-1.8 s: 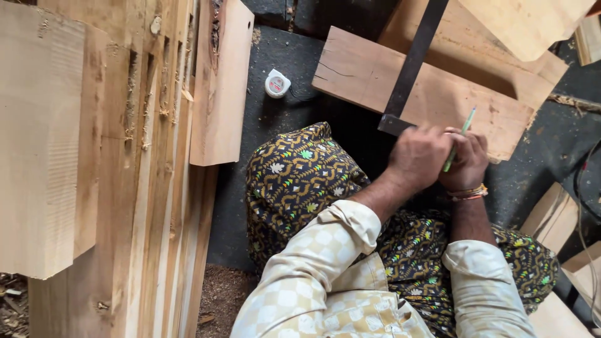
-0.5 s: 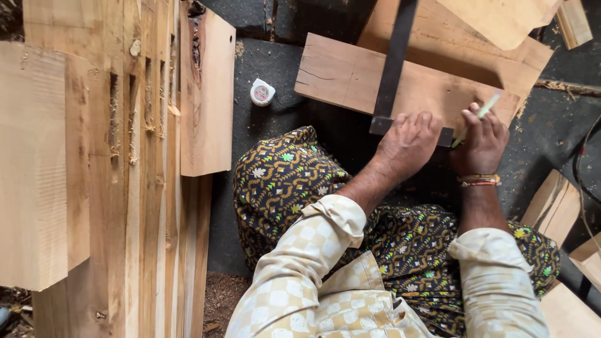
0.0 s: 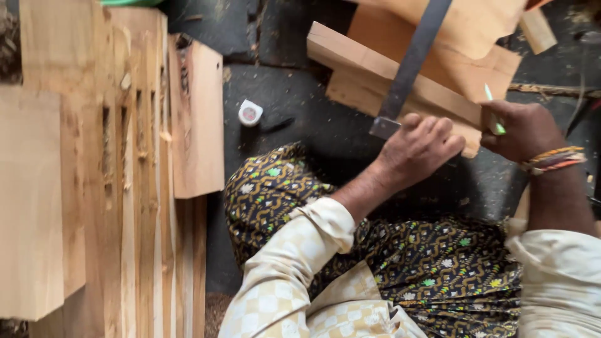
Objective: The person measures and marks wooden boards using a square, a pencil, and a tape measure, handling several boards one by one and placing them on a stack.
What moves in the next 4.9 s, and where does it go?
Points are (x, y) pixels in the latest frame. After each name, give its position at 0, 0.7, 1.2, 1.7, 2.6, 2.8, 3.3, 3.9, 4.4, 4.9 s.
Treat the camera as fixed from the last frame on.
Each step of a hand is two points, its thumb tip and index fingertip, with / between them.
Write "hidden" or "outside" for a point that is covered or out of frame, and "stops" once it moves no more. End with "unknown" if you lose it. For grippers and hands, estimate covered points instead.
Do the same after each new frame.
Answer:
black metal try square: (409, 70) (411, 57) (410, 63) (417, 61) (430, 51) (420, 50) (417, 49) (422, 49) (412, 80) (424, 53)
green pen: (494, 109) (486, 120) (488, 122) (511, 105) (511, 116) (490, 119) (490, 118) (494, 116) (417, 36) (499, 115)
wooden board with cracked end: (413, 84) (413, 96) (412, 93) (414, 96) (418, 90) (419, 88) (419, 88) (422, 86) (418, 90) (414, 98)
left hand: (450, 145)/(450, 142) (454, 128)/(460, 109) (448, 122)/(455, 96) (454, 121)/(461, 96) (461, 122)/(466, 90) (453, 128)/(457, 93) (449, 116)/(455, 89) (452, 118)/(457, 92) (453, 116)/(454, 106) (448, 129)/(456, 105)
right hand: (482, 137)/(482, 107) (452, 134)/(466, 116) (440, 140)/(465, 121) (462, 117)/(477, 100) (465, 125)/(487, 116) (449, 137)/(473, 116) (453, 142)/(476, 126) (461, 135)/(478, 118) (405, 31)/(408, 42) (474, 151)/(480, 123)

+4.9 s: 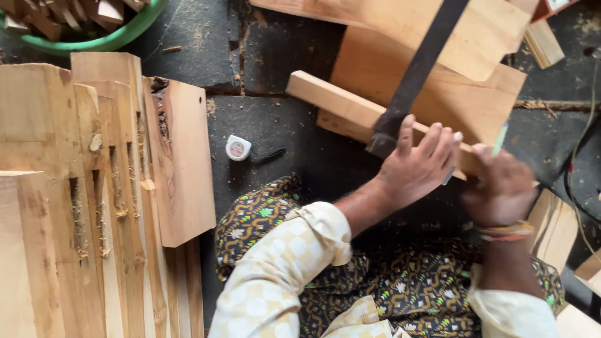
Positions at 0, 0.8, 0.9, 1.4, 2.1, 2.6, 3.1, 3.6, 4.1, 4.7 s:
black metal try square: (417, 75) (368, 112) (364, 107) (364, 102) (366, 98) (367, 95) (369, 114) (374, 93) stops
green pen: (500, 141) (471, 125) (470, 128) (473, 121) (443, 155) (421, 142) (350, 72) (443, 145) (452, 147) (451, 145)
wooden board with cracked end: (408, 127) (389, 126) (388, 124) (389, 129) (382, 128) stops
left hand: (446, 158)/(454, 133) (411, 174)/(420, 143) (407, 165)/(414, 135) (404, 159)/(414, 131) (418, 161)/(420, 129) (415, 152)/(421, 129) (417, 154)/(418, 133) (420, 154)/(427, 130) stops
right hand: (474, 178)/(480, 150) (442, 168)/(464, 113) (440, 167)/(463, 114) (445, 167)/(466, 108) (419, 178)/(428, 156) (412, 149)/(401, 138) (350, 68)/(361, 71) (428, 148)/(430, 139) (432, 175)/(438, 154) (428, 174)/(437, 155)

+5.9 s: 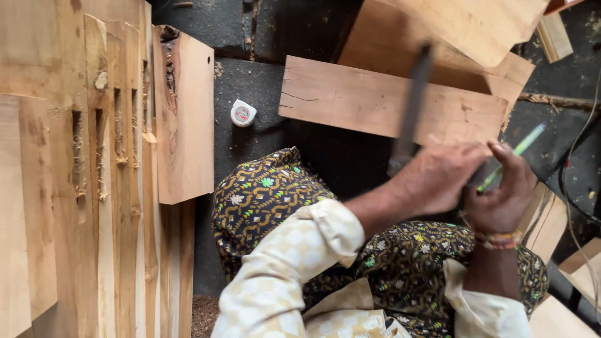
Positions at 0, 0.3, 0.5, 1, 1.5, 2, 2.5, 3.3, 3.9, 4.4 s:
black metal try square: (411, 113) (450, 194) (476, 224) (526, 223) (468, 238) (417, 233) (438, 240) (427, 227) (430, 230) (430, 176)
green pen: (512, 158) (526, 180) (534, 200) (522, 251) (474, 258) (437, 243) (502, 226) (502, 229) (488, 254) (549, 247)
wooden board with cracked end: (393, 103) (393, 103) (395, 126) (387, 161) (371, 188) (401, 196) (397, 185) (392, 183) (402, 185) (395, 186)
left hand: (466, 177)/(487, 154) (472, 178)/(478, 165) (387, 154)/(413, 94) (363, 159)/(385, 148) (369, 192)/(388, 167) (388, 185)/(425, 162) (433, 191)/(460, 172) (416, 179)/(445, 165) (422, 181)/(450, 166) (386, 159)/(382, 136)
right hand: (471, 160)/(487, 143) (478, 195)/(486, 191) (492, 209)/(498, 218) (515, 235)/(507, 231) (465, 249)/(460, 236) (418, 248)/(428, 228) (468, 224)/(486, 215) (508, 234)/(504, 220) (490, 244)/(492, 245) (518, 248)/(528, 247)

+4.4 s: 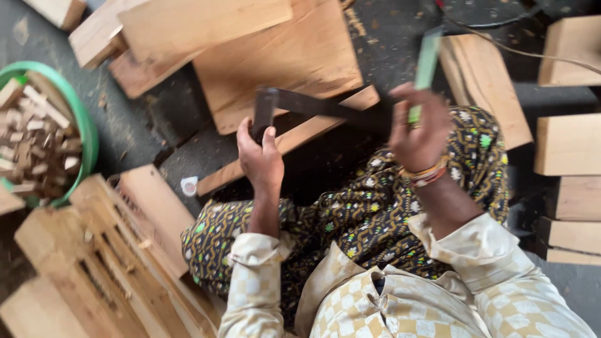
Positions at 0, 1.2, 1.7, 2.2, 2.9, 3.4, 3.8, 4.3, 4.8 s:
black metal try square: (319, 107) (258, 117) (265, 113) (265, 110) (265, 112) (289, 110) (252, 124) (228, 127) (208, 130)
green pen: (423, 77) (324, 105) (327, 101) (278, 130) (353, 103) (341, 126) (327, 115) (314, 86) (409, 46)
wooden board with cracked end: (289, 141) (289, 141) (289, 141) (289, 141) (320, 134) (309, 149) (313, 159) (305, 129) (364, 53)
left hand: (269, 128)/(252, 118) (320, 149)/(308, 136) (322, 141)/(312, 129) (319, 140)/(315, 127) (326, 159)/(319, 141) (341, 174)/(338, 156) (312, 177)/(297, 159) (292, 171)/(267, 164) (276, 168)/(248, 163)
right hand: (405, 101)/(402, 94) (334, 143)/(330, 126) (333, 142)/(335, 120) (277, 123)/(275, 127) (353, 125)/(351, 113) (359, 159)/(344, 140) (355, 184)/(323, 130) (346, 149)/(311, 105) (347, 89)/(401, 39)

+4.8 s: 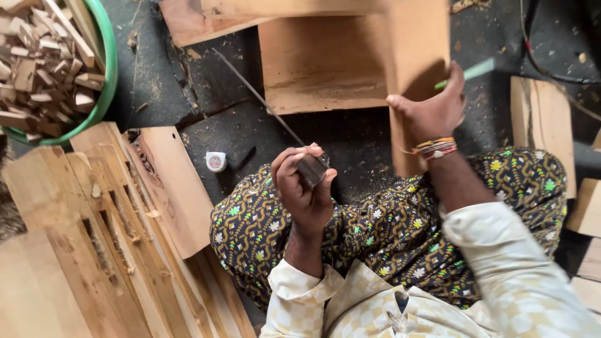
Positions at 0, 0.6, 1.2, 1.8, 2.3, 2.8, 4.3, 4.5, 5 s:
black metal try square: (270, 111) (295, 118) (339, 114) (302, 124) (301, 112) (321, 63) (317, 73) stops
green pen: (465, 74) (387, 122) (400, 120) (375, 60) (356, 34) (369, 80) (378, 70) stops
wooden board with cracked end: (420, 70) (400, 74) (400, 74) (395, 62) (376, 75) (369, 75) (359, 80) stops
left hand: (336, 166)/(306, 155) (328, 174)/(297, 157) (364, 181)/(340, 169) (360, 158)/(350, 145) (356, 145)/(354, 139) (355, 106)/(362, 110) (373, 101)/(370, 90) stops
right hand: (392, 102)/(456, 66) (371, 136)/(374, 124) (368, 142)/(387, 123) (370, 128)/(362, 72) (369, 116)/(352, 54) (378, 129)/(368, 98) (380, 103)/(382, 87) (380, 106)/(383, 87) (377, 108)/(381, 89)

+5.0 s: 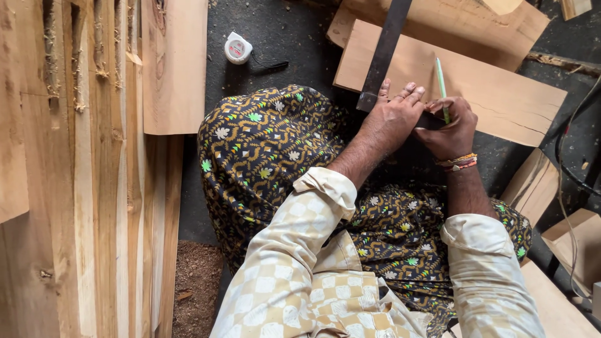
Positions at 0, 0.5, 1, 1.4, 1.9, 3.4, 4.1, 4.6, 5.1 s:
black metal try square: (384, 52) (384, 53) (386, 54) (378, 76) (390, 51) (481, 108) (452, 101) (459, 92) (457, 93)
green pen: (442, 90) (441, 91) (430, 75) (380, 43) (471, 53) (499, 173) (515, 170) (515, 162) (488, 130)
wooden board with cracked end: (449, 84) (449, 84) (449, 84) (449, 84) (449, 84) (465, 118) (461, 111) (462, 107) (471, 114)
left hand: (409, 115)/(416, 101) (407, 116)/(415, 103) (409, 116)/(421, 98) (413, 115)/(418, 105) (413, 126)/(425, 114) (425, 141)/(457, 128) (395, 126)/(430, 119) (405, 124)/(436, 112) (408, 126)/(438, 114)
right hand: (414, 122)/(434, 107) (413, 124)/(434, 109) (440, 74)/(425, 70) (372, 28)/(377, 39) (464, 62)/(459, 45) (474, 170)/(489, 164) (475, 147)/(509, 153) (464, 154)/(505, 155) (431, 154)/(476, 129)

